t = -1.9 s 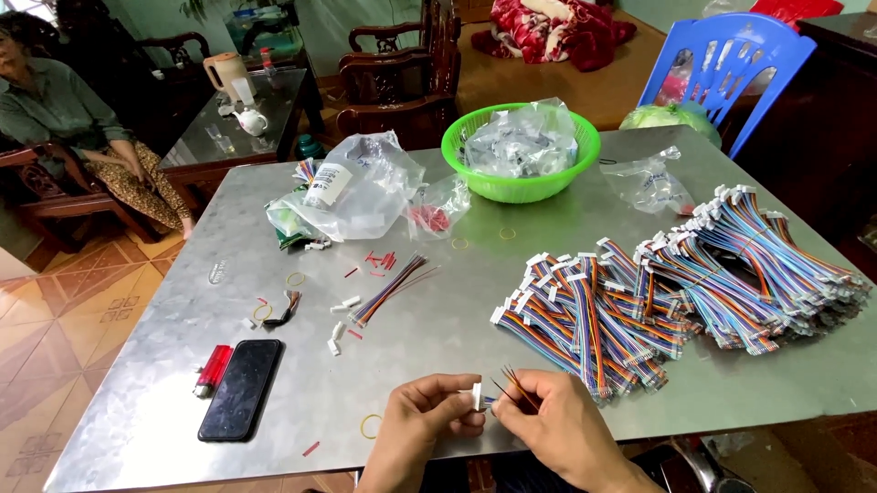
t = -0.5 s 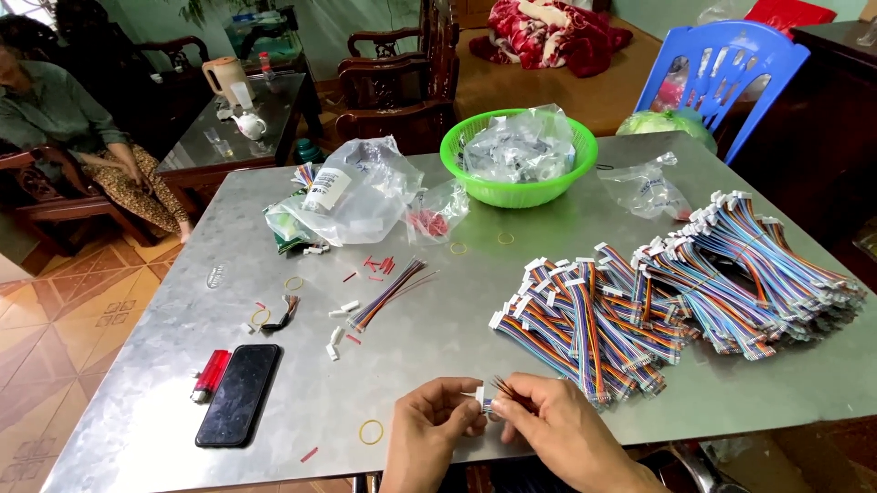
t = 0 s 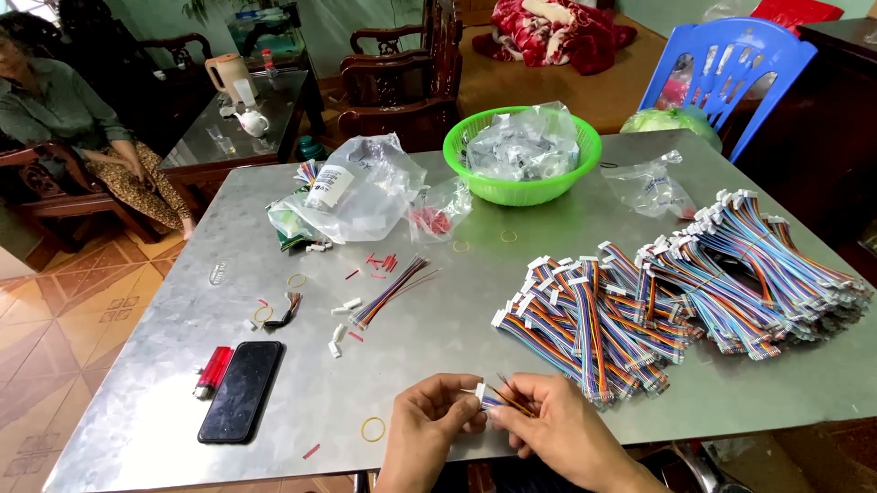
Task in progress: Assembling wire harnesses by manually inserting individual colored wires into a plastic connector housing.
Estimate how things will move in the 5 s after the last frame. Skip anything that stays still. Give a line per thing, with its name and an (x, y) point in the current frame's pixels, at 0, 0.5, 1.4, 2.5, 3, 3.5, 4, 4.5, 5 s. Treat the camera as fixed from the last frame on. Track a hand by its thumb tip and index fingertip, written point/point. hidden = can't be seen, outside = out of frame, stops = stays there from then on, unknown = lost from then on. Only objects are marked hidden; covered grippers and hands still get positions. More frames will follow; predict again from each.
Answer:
rainbow ribbon cable: (507, 401) (502, 396) (498, 399) (528, 419) (489, 412) (515, 423) (492, 456) (500, 458) (524, 450)
white plastic connector housing: (480, 394) (479, 387) (483, 390) (516, 346) (468, 311) (508, 341) (497, 360) (486, 380) (475, 400)
left hand: (477, 398)/(481, 387) (474, 387)/(482, 402) (478, 388)/(475, 410) unknown
right hand: (489, 409)/(496, 423) (490, 402)/(493, 418) (486, 405)/(492, 420) (511, 365)/(509, 375) (494, 424)/(500, 433) (519, 364)/(518, 376) (478, 420)/(484, 431) (486, 414)/(490, 425) (501, 395)/(499, 405)

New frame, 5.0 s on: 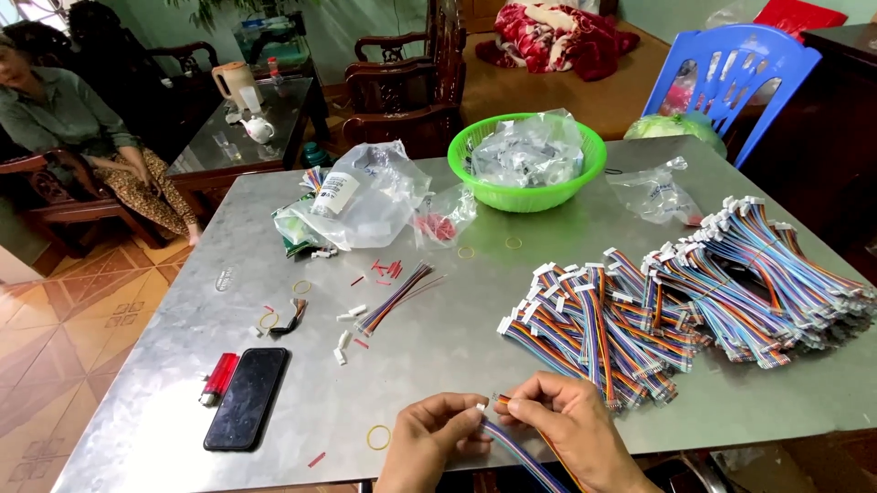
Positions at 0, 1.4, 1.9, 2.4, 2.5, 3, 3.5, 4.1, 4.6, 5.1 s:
rainbow ribbon cable: (532, 459) (526, 445) (527, 450) (511, 462) (511, 463) (506, 470) (511, 468) (510, 465) (509, 466) (515, 458)
right hand: (507, 404)/(506, 413) (504, 413)/(500, 420) (496, 415)/(498, 422) (490, 419)/(492, 427) (491, 418)/(497, 429) (494, 417)/(505, 432) (495, 426)/(511, 435) (495, 427)/(508, 435) (502, 432)/(515, 438) (494, 416)/(495, 423)

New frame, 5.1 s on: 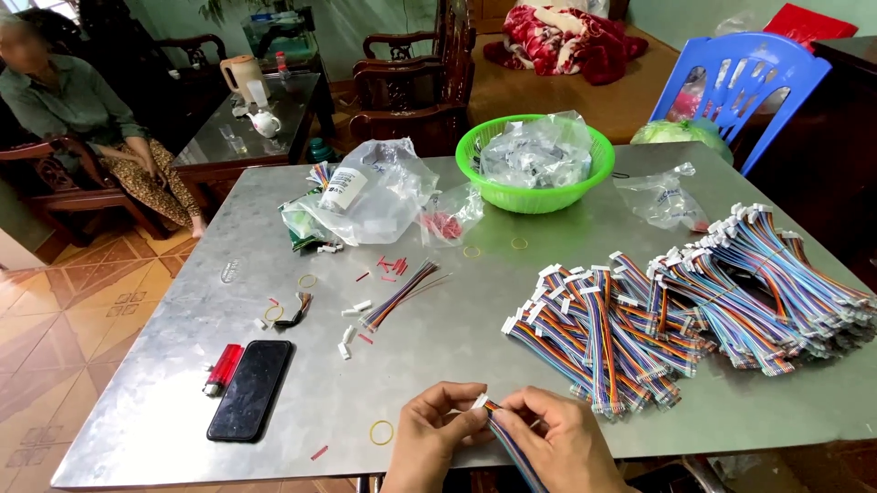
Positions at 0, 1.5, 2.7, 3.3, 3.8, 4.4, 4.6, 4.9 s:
rainbow ribbon cable: (518, 456) (524, 453) (510, 429) (519, 451) (507, 443) (517, 434) (520, 436) (529, 443)
rainbow ribbon cable: (400, 294) (400, 294) (400, 294) (400, 294) (400, 294) (405, 290) (411, 297) (444, 323)
left hand: (486, 411)/(484, 393) (489, 409)/(490, 395) (481, 392)/(478, 419) (480, 391)/(468, 421) (478, 391)/(469, 420) (370, 319)/(376, 311) (386, 321)/(391, 309) (447, 354)/(450, 358)
right hand: (498, 413)/(499, 421) (498, 404)/(498, 418) (489, 422)/(493, 425) (490, 416)/(499, 425) (488, 428)/(508, 449) (498, 418)/(515, 433) (499, 418)/(517, 432) (499, 414)/(522, 434)

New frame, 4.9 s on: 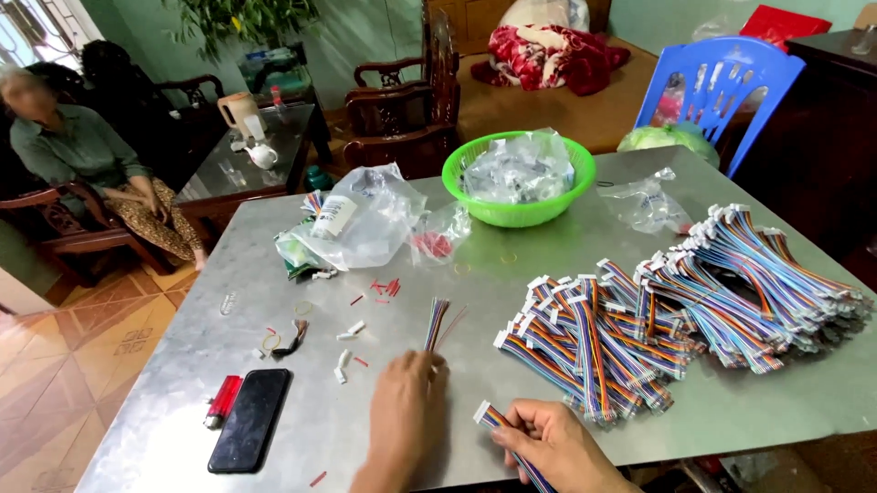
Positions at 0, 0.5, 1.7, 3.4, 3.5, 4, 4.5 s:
rainbow ribbon cable: (432, 342) (425, 349) (472, 399) (527, 448) (522, 453) (520, 467) (535, 452)
left hand: (438, 373)/(441, 377) (474, 411)/(470, 441) (490, 443)/(480, 442) (490, 466)/(482, 451) (489, 444)/(480, 430) (489, 428)/(481, 441) (367, 383)/(340, 385)
right hand: (491, 430)/(514, 449) (484, 443)/(499, 461) (484, 432)/(477, 429) (507, 405)/(519, 417) (496, 422)/(515, 432) (488, 447)/(504, 460) (498, 421)/(498, 430)

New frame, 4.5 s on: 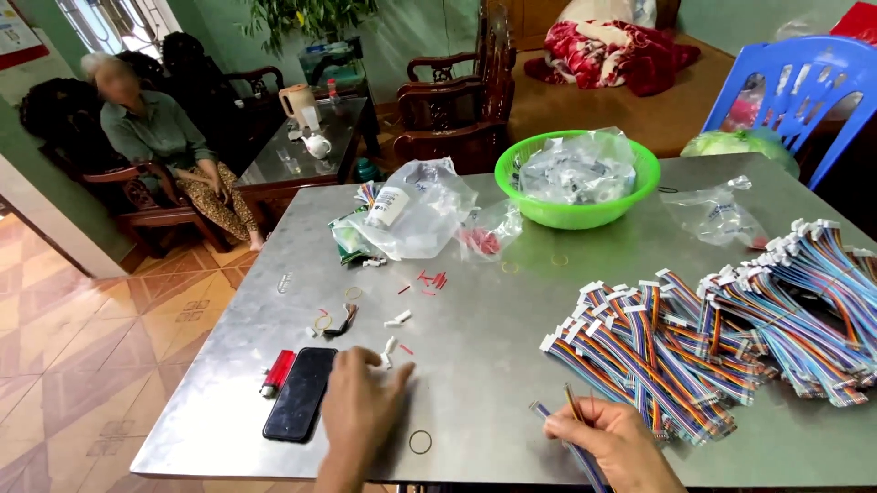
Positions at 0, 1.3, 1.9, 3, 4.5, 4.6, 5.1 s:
rainbow ribbon cable: (585, 459) (560, 422) (558, 424) (558, 429) (558, 422) stops
white plastic connector housing: (385, 362) (522, 409) (525, 416) (533, 425) (532, 415) (532, 418) (531, 411)
left hand: (416, 370)/(389, 370) (518, 403)/(531, 394) (523, 409)/(533, 400) (523, 428)/(536, 411) (527, 418)/(537, 405) (525, 418)/(537, 405) (525, 408)/(531, 426)
right hand: (546, 423)/(545, 432) (542, 426)/(548, 445) (544, 428)/(559, 453) (546, 438)/(546, 455) (540, 427)/(544, 442) stops

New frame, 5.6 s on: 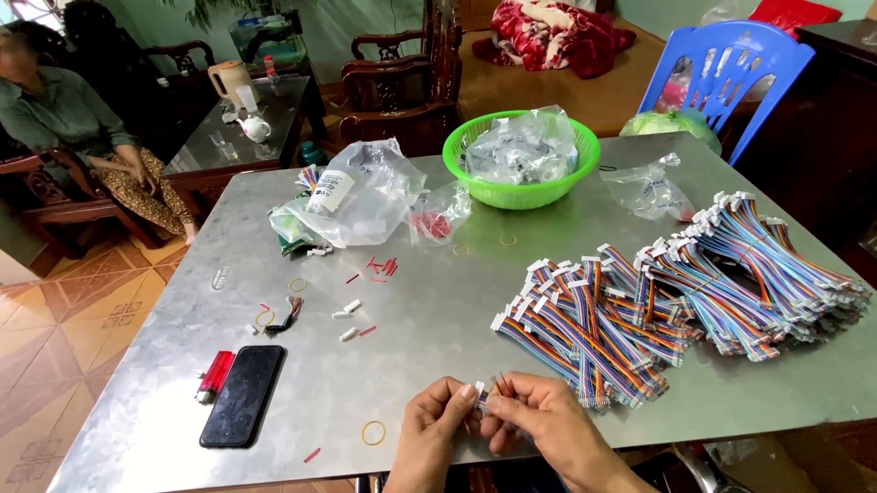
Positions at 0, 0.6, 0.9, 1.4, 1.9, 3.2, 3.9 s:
rainbow ribbon cable: (502, 400) (515, 437) (526, 420) (498, 411) (512, 423) (533, 444) (515, 442)
white plastic connector housing: (480, 392) (485, 384) (514, 338) (471, 312) (482, 344) (471, 401) (476, 397)
left hand: (472, 388)/(473, 413) (474, 388)/(480, 399) (544, 470)/(535, 467) (517, 449)/(496, 457) (511, 451)/(484, 425) (476, 402)/(483, 394) (470, 397)/(477, 384)
right hand: (485, 400)/(487, 417) (481, 398)/(483, 413) (513, 359)/(505, 368) (498, 412)/(503, 418) (512, 369)/(513, 382) (503, 390)/(504, 399) (495, 402)/(491, 409)

